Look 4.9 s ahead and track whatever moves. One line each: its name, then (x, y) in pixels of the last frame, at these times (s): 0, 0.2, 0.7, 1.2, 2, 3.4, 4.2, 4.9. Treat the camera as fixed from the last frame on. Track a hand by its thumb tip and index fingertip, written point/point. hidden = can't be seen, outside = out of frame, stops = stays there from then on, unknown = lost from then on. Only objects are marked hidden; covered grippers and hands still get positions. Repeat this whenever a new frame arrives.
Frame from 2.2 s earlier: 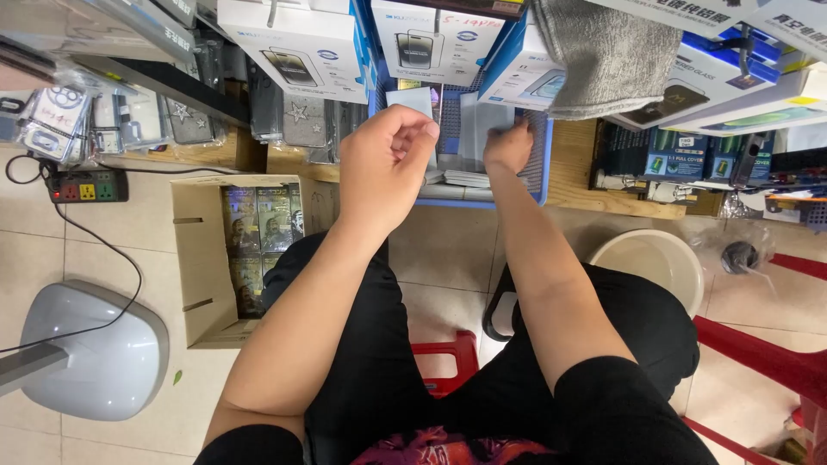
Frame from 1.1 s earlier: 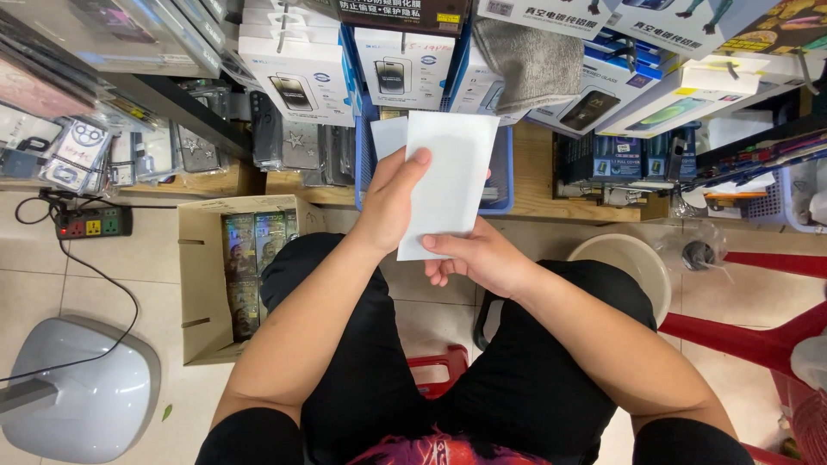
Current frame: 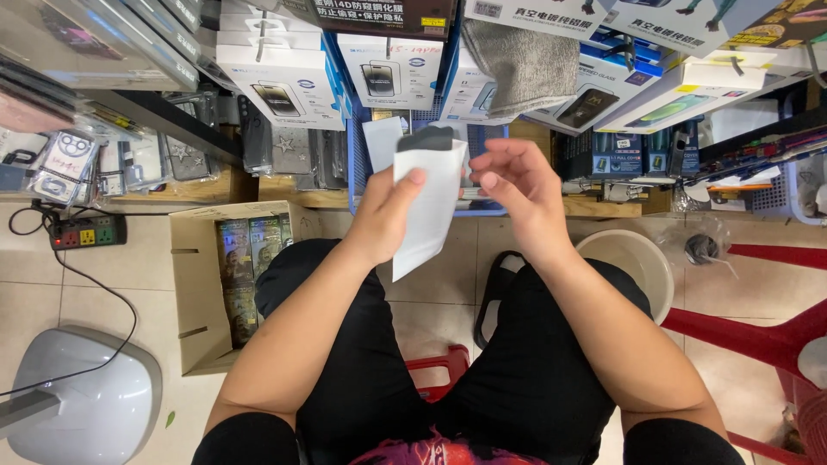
white paper sleeve: (426, 207) (455, 202) (469, 207) (489, 254) (470, 278) (429, 232) (394, 203) (436, 237)
black glass screen protector: (428, 139) (468, 180) (494, 174) (563, 154) (495, 206) (443, 224) (404, 190) (447, 233)
left hand: (422, 168)/(453, 171) (472, 203)/(469, 163) (485, 226)/(468, 153) (487, 266)/(499, 233) (471, 201)/(520, 210) (415, 180)/(463, 162) (352, 140)/(438, 134) (423, 189)/(472, 182)
right hand: (483, 177)/(486, 146) (465, 198)/(478, 146) (505, 186)/(509, 130) (628, 118)/(591, 89) (546, 142)/(510, 125) (481, 206)/(468, 141) (421, 315)/(386, 259) (487, 229)/(453, 170)

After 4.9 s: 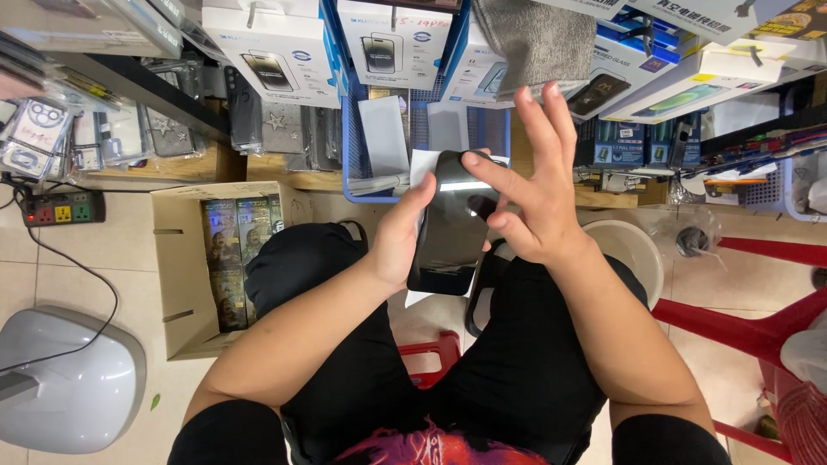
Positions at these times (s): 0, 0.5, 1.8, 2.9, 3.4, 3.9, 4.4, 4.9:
white paper sleeve: (442, 227) (411, 197) (424, 220) (433, 217) (417, 197) (385, 173) (368, 160) (378, 173)
black glass screen protector: (454, 223) (420, 180) (437, 202) (450, 207) (426, 188) (386, 162) (367, 147) (385, 157)
left hand: (431, 176)/(481, 169) (379, 140)/(432, 118) (405, 153)/(469, 148) (417, 166)/(479, 168) (389, 136)/(428, 115) (323, 103)/(404, 90) (307, 113)/(333, 77) (321, 119)/(356, 83)
right hand: (500, 221)/(465, 157) (425, 313)/(382, 256) (439, 279)/(400, 216) (486, 211)/(493, 124) (478, 226)/(462, 141) (462, 254)/(427, 185) (459, 272)/(420, 211) (457, 280)/(420, 218)

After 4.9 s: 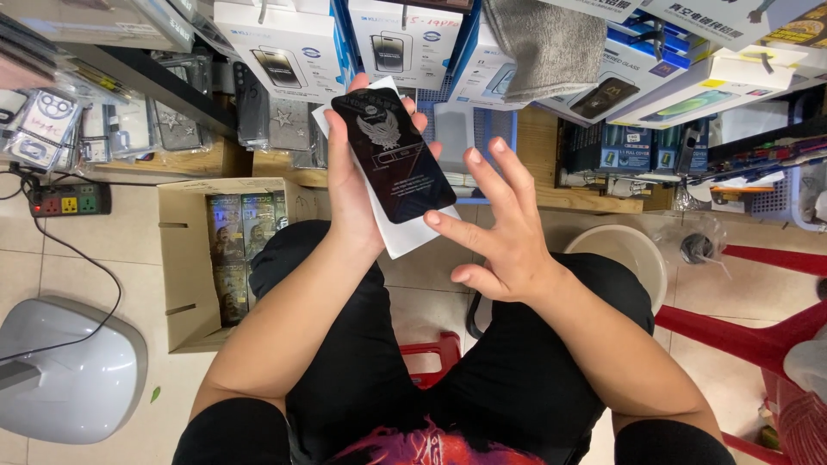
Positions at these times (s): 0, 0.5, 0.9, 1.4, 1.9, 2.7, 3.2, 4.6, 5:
white paper sleeve: (385, 171) (382, 170) (391, 181) (429, 200) (453, 196) (435, 192) stops
black glass screen protector: (393, 155) (386, 153) (410, 164) (453, 181) (479, 210) (528, 181) stops
left hand: (330, 115)/(366, 81) (322, 113)/(361, 82) (363, 120)/(384, 91) (435, 174)/(454, 123) (500, 236)/(494, 145) (437, 157)/(451, 110) (434, 156)/(450, 117) stops
right hand: (462, 280)/(427, 217) (472, 278)/(441, 206) (461, 302)/(420, 237) (487, 263)/(445, 205) (519, 224)/(495, 143) (592, 143)/(522, 104) (602, 155)/(522, 111) (604, 147)/(524, 108) (605, 146)/(526, 105)

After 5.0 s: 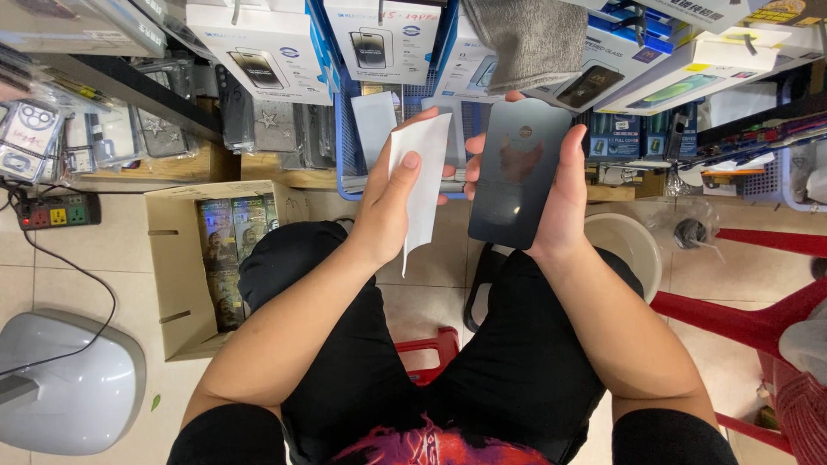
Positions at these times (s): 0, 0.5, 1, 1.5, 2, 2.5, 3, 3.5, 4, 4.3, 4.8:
white paper sleeve: (423, 189) (422, 190) (455, 185) (415, 200) (405, 193) (408, 194) (417, 213) (462, 187) (441, 161) (448, 177) (458, 185)
black glass screen protector: (518, 174) (515, 179) (488, 162) (420, 154) (421, 150) (429, 157) (449, 172) (488, 170) (568, 138) (549, 141) (522, 151)
left hand: (415, 152)/(431, 112) (419, 157)/(433, 112) (483, 207)/(469, 127) (393, 135)/(453, 145) (387, 137)/(456, 147) (396, 137)/(460, 163) (413, 166)/(471, 165) (459, 191)/(489, 153) (423, 168)/(447, 140) (439, 178)/(457, 148) (448, 185)/(465, 166)
right hand: (586, 135)/(507, 97) (580, 146)/(505, 103) (497, 178)/(517, 102) (527, 144)/(511, 101) (512, 154)/(482, 122) (511, 163)/(479, 125) (508, 186)/(495, 121) (493, 173)/(516, 113) (650, 125)/(621, 88) (617, 126)/(597, 94) (546, 148)/(563, 98)

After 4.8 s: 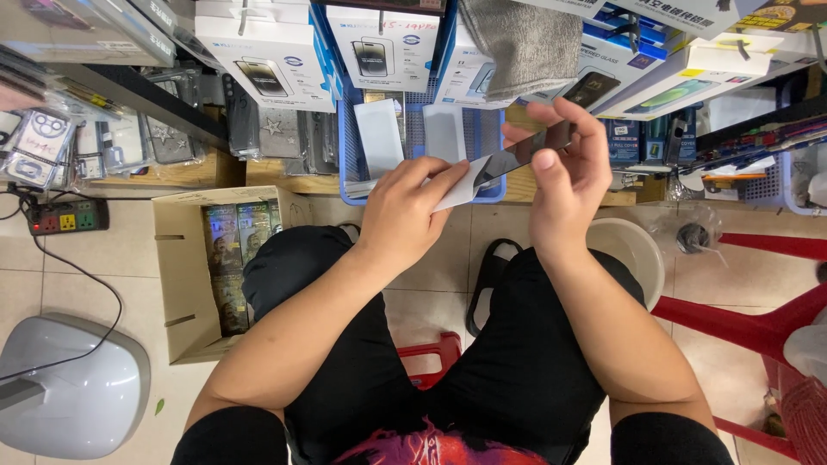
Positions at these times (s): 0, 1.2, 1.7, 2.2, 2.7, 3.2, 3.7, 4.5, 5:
white paper sleeve: (457, 189) (438, 215) (405, 194) (450, 202) (435, 229) (439, 223) (405, 200) (393, 145) (387, 145)
left hand: (448, 189)/(465, 170) (461, 187)/(451, 174) (365, 117)/(380, 146) (453, 179)/(441, 197) (448, 169)/(430, 205) (433, 161)/(440, 185) (346, 102)/(372, 101) (393, 120)/(397, 131) (352, 109)/(350, 100)
right hand: (541, 152)/(558, 104) (468, 189)/(464, 160) (408, 259)/(414, 277) (454, 193)/(449, 212) (471, 182)/(469, 204) (489, 153)/(472, 167) (430, 214)/(424, 227) (442, 177)/(433, 169) (424, 158)/(439, 164)

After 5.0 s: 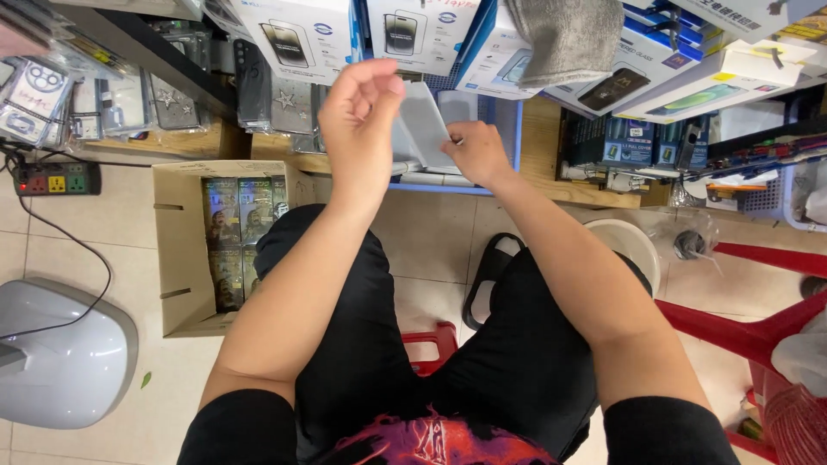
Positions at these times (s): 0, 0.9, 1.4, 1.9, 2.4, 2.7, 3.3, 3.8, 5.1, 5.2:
white paper sleeve: (424, 125) (395, 101) (397, 114) stops
white paper sleeve: (459, 110) (459, 110) (459, 110) (463, 117) (427, 160) (510, 206) (584, 167) (594, 185) (640, 254) (632, 269)
black glass screen protector: hidden hidden hidden hidden hidden hidden hidden (467, 100) (596, 162) (606, 160)
left hand: (398, 82)/(398, 73) (386, 83)/(391, 75) (388, 83)/(392, 77) (395, 88)/(401, 82) (386, 95)/(368, 70) (479, 139)/(482, 143) (478, 145)/(476, 179) (481, 147)/(481, 174) (518, 251)/(536, 201) (517, 271)/(540, 214)
right hand: (446, 144)/(461, 152) (411, 138)/(414, 133) (442, 137)/(478, 117) (467, 138)/(486, 129) (415, 172)/(431, 162) (462, 204)/(451, 191) (452, 218)/(445, 222) (453, 227)/(445, 226) (651, 163)/(601, 104) (686, 138)/(638, 80)

